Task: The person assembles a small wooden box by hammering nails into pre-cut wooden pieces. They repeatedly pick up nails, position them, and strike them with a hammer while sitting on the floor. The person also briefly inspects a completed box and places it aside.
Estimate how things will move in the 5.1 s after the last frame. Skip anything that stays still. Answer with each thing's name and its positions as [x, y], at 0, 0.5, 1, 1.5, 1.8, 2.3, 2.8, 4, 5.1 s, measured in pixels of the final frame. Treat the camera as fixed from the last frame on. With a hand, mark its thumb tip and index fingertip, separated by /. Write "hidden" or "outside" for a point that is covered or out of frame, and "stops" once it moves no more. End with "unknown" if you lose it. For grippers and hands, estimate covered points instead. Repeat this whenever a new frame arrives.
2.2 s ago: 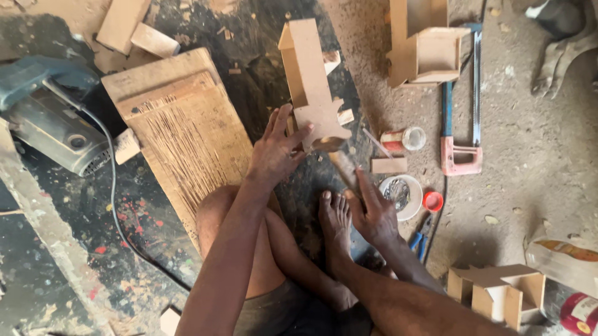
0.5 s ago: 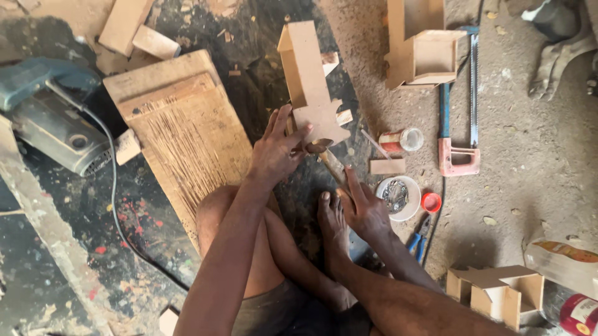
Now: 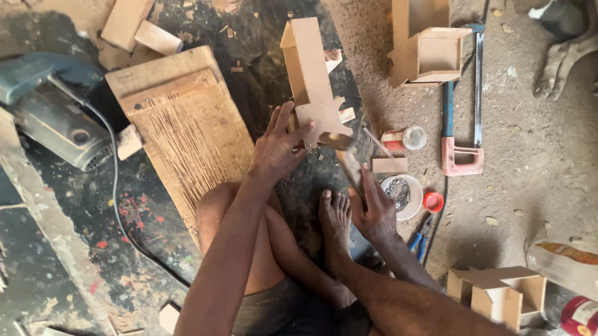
wooden-handled hammer: [349, 163] [333, 162] [334, 162] [332, 162] [337, 159] [350, 159] [362, 177] [357, 180] [376, 205]
truck-shaped wooden box: [313, 87] [313, 87] [313, 86] [313, 86] [313, 87] [313, 87] [313, 87] [339, 52] [353, 41]
left hand: [309, 149]/[317, 121] [308, 147]/[314, 122] [309, 143]/[316, 120] [307, 146]/[317, 119] [305, 146]/[314, 121] [307, 149]/[314, 122] [304, 146]/[296, 95] [328, 124]/[340, 57] [296, 125]/[293, 86]
right hand: [351, 187]/[365, 164] [343, 189]/[350, 164] [347, 190]/[354, 163] [345, 190]/[353, 163] [349, 188]/[354, 161] [352, 184]/[363, 158] [360, 201]/[364, 186] [340, 198]/[345, 185] [488, 307]/[526, 312]

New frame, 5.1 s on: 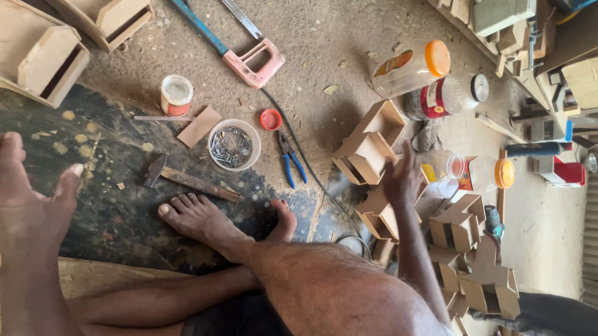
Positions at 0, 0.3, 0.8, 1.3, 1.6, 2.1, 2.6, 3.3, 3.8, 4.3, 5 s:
truck-shaped wooden box: [371, 145] [370, 145] [359, 110] [171, 162] [113, 180] [102, 178] [113, 173] [116, 172] [123, 184] stops
left hand: [76, 173]/[11, 143] [81, 170]/[16, 133] [159, 165]/[106, 114] [84, 162]/[87, 98] [26, 179]/[35, 137] [50, 177]/[46, 165] [55, 194]/[41, 160] [73, 174]/[96, 166] [113, 205]/[97, 178] [119, 209]/[101, 180] [127, 210]/[107, 179]
right hand: [381, 155]/[403, 135] [380, 146]/[382, 141] [394, 129]/[390, 121] [230, 123]/[219, 117] [154, 137]/[132, 126] [205, 133]/[194, 114] [201, 178]/[191, 107] [173, 175]/[162, 118] [192, 113]/[198, 76] [183, 119]/[187, 93] [188, 115]/[186, 86]

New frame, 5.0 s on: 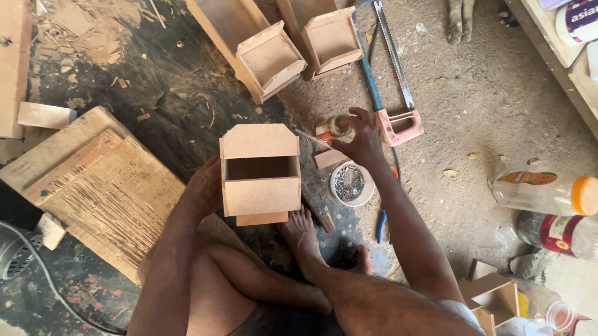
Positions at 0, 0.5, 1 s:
truck-shaped wooden box: [261, 173] [259, 172] [277, 155]
left hand: [245, 189]/[247, 161] [243, 185]/[247, 158] [251, 185]/[245, 147]
right hand: [324, 141]/[335, 120] [336, 142]/[345, 131] [283, 155]/[281, 79]

